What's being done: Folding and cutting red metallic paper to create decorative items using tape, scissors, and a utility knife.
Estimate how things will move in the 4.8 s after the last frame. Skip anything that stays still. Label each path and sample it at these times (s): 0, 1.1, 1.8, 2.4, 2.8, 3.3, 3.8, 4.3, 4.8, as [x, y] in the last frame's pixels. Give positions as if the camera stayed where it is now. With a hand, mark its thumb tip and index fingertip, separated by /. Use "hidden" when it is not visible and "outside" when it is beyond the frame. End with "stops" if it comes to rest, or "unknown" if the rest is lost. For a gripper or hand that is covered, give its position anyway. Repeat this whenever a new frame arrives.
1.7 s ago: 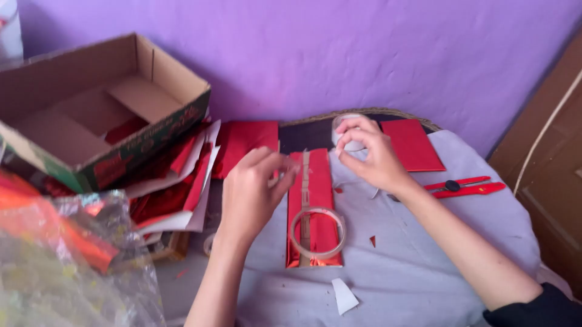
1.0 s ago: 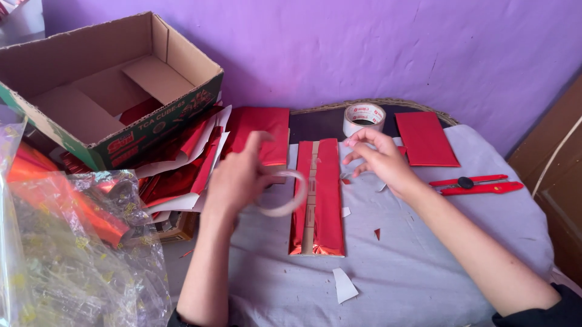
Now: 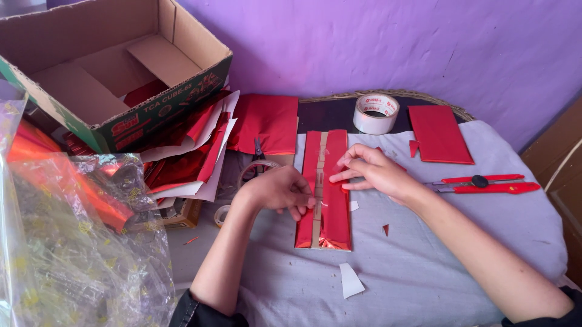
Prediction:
clear tape roll: [260, 180] [254, 185] [254, 185] [258, 195] [259, 179] [261, 179] stops
left hand: [305, 205]/[307, 210] [310, 202]/[307, 204] [321, 209]/[324, 204] [293, 191]/[295, 192] [308, 199]/[308, 203] [317, 217]/[318, 215] [324, 220]/[325, 214] [323, 221]/[319, 212] [307, 216]/[312, 212]
right hand: [347, 161]/[344, 166] [345, 163]/[342, 169] [340, 163]/[336, 167] [347, 152]/[343, 154] [339, 166]/[337, 169] [337, 165]/[334, 168] [336, 166]/[332, 169] stops

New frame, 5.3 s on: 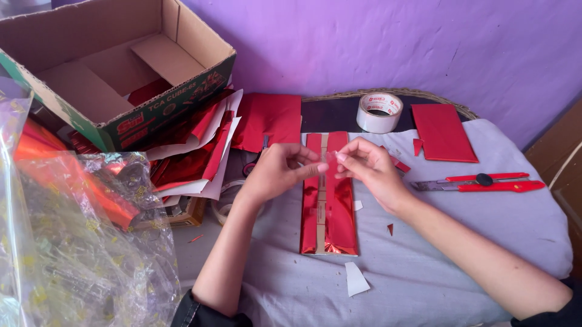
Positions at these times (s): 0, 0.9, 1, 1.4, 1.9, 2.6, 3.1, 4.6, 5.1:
long cardboard strip wrapped in red foil: [328, 193] [328, 193] [328, 193] [328, 193] [328, 193] [334, 189] [355, 153] [352, 137] [342, 151]
folded red foil piece: [269, 121] [269, 121] [269, 121] [269, 121] [269, 121] [269, 121] [269, 121] [277, 123] [280, 139]
left hand: [321, 174]/[316, 164] [306, 185]/[308, 189] [307, 186]/[308, 191] [309, 190]/[309, 196] [310, 195]/[308, 194] [310, 176]/[301, 176] [290, 164]/[280, 139] [287, 147]/[289, 119] [221, 133]/[218, 129]
right hand: [339, 156]/[337, 155] [337, 186]/[323, 184] [338, 186]/[321, 183] [335, 185]/[322, 183] [327, 196]/[323, 186] [349, 166]/[349, 161] [362, 143]/[353, 132] [366, 136]/[374, 116] [355, 145]/[357, 128]

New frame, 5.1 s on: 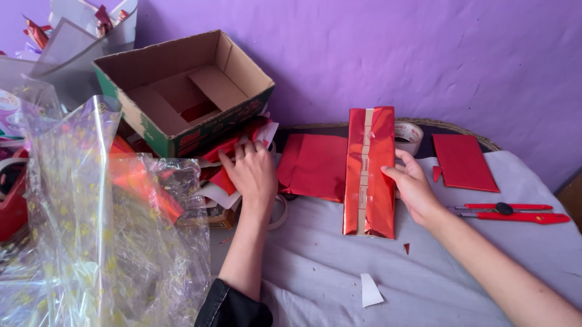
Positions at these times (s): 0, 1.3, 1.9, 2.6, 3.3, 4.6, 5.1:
long cardboard strip wrapped in red foil: [370, 173] [369, 172] [398, 147] [400, 148] [403, 155] [386, 172] [343, 198]
red foil sheet with white back: [238, 154] [267, 87] [370, 131] [366, 138] [359, 150] [347, 152] [324, 137]
left hand: [259, 149]/[256, 145] [232, 110]/[228, 99] [324, 149]/[319, 132] [352, 158]/[304, 113] [356, 161]/[333, 167] [333, 151]/[334, 170] [347, 160]/[333, 156]
right hand: [384, 168]/[387, 152] [380, 168]/[382, 151] [412, 141]/[420, 121] [373, 171]/[388, 137] [398, 144]/[387, 130] [370, 182]/[366, 154] [351, 199]/[347, 186]

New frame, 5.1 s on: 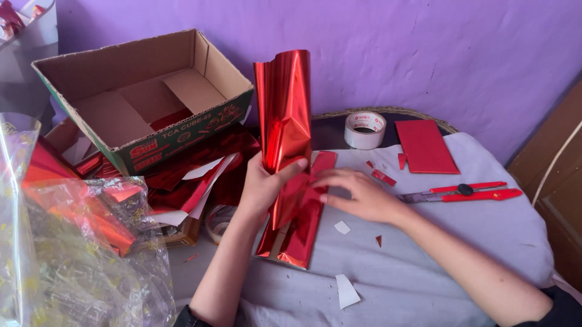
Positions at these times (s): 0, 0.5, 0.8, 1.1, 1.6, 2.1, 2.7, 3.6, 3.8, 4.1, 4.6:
long cardboard strip wrapped in red foil: [299, 213] [345, 222] stops
red foil sheet with white back: [286, 136] [306, 145] [304, 189] [301, 212] [308, 211] [320, 226] [330, 219] [326, 154] [337, 130] [347, 101] [292, 129]
left hand: [311, 160]/[296, 156] [314, 165]/[305, 158] [296, 197]/[271, 136] [290, 178]/[275, 162] [326, 216]/[319, 180] [306, 197]/[299, 184] [307, 171]/[310, 151] [280, 151]/[270, 154] [283, 152]/[273, 143] [279, 145]/[247, 137] [292, 149]/[289, 140]
right hand: [320, 199]/[314, 185] [363, 141]/[323, 161] [327, 200]/[353, 144] [322, 218]/[324, 187] [346, 183]/[342, 166] [344, 195]/[342, 171] [365, 165]/[353, 118] [384, 126]/[384, 120] [396, 119]/[395, 118] [405, 116]/[408, 109] [330, 181]/[333, 152]

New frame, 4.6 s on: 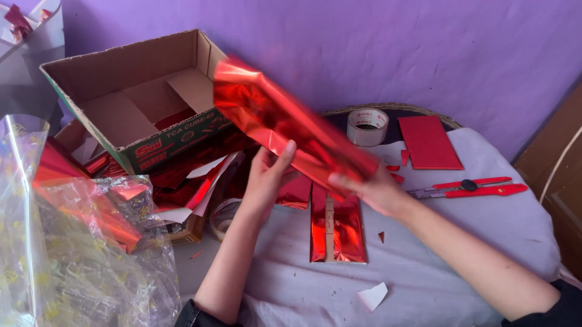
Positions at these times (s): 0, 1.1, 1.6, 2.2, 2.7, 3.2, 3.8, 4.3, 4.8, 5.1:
red foil sheet with white back: [293, 127] [310, 207] [307, 204] [301, 201] [304, 166] [341, 120] [311, 149] [394, 103] [386, 103] [443, 76]
folded red foil piece: [291, 188] [291, 188] [291, 188] [291, 188] [291, 188] [291, 188] [291, 188] [291, 188] [291, 188] [283, 155]
left hand: [293, 147]/[290, 138] [305, 203]/[304, 175] [301, 200]/[295, 174] [280, 179]/[261, 160] [273, 149]/[268, 140] [310, 152]/[267, 118] [288, 163]/[283, 155] [268, 168]/[261, 169] [246, 181]/[240, 179] [254, 178]/[244, 180]
right hand: [331, 177]/[334, 149] [339, 193]/[340, 176] [331, 215]/[331, 166] [330, 217]/[331, 164] [333, 168]/[343, 141] [375, 127]/[376, 127] [340, 158]/[368, 110] [384, 120]/[403, 118] [369, 130]/[394, 117] [422, 112]/[450, 97]

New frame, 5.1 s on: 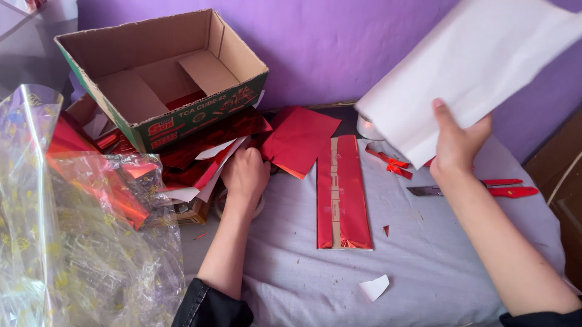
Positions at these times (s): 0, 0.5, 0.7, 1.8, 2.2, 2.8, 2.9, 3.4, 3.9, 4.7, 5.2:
long cardboard strip wrapped in red foil: [342, 193] [342, 193] [342, 193] [342, 193] [342, 193] [342, 193] [342, 193] [342, 193] [344, 187] [282, 146] [282, 146]
red foil sheet with white back: [464, 73] [503, 71] [423, 82] [327, 201] [338, 211] [367, 206] [368, 204] [386, 215] [398, 213] [356, 213] [357, 215]
folded red foil piece: [298, 139] [318, 111] [319, 124] [319, 124] [319, 124] [319, 124] [319, 124] [308, 117] [312, 113] stops
red utility knife: [482, 189] [482, 189] [482, 189] [471, 189] stops
left hand: [262, 165]/[251, 166] [271, 147]/[261, 145] [286, 147]/[274, 138] [305, 180]/[308, 158] [315, 181]/[324, 170] [328, 185]/[316, 179] [324, 185]/[322, 181] [307, 163]/[300, 138] [343, 187]/[329, 173] [327, 184]/[333, 175] [325, 186]/[327, 186]
right hand: [438, 109]/[469, 95] [484, 97]/[519, 85] [426, 111]/[433, 99] [433, 193]/[431, 183] [357, 158]/[352, 150] [356, 176]/[344, 170] [357, 176]/[345, 169] [366, 175]/[358, 178] [371, 171]/[358, 178] [355, 182]/[338, 172] [343, 180]/[333, 161]

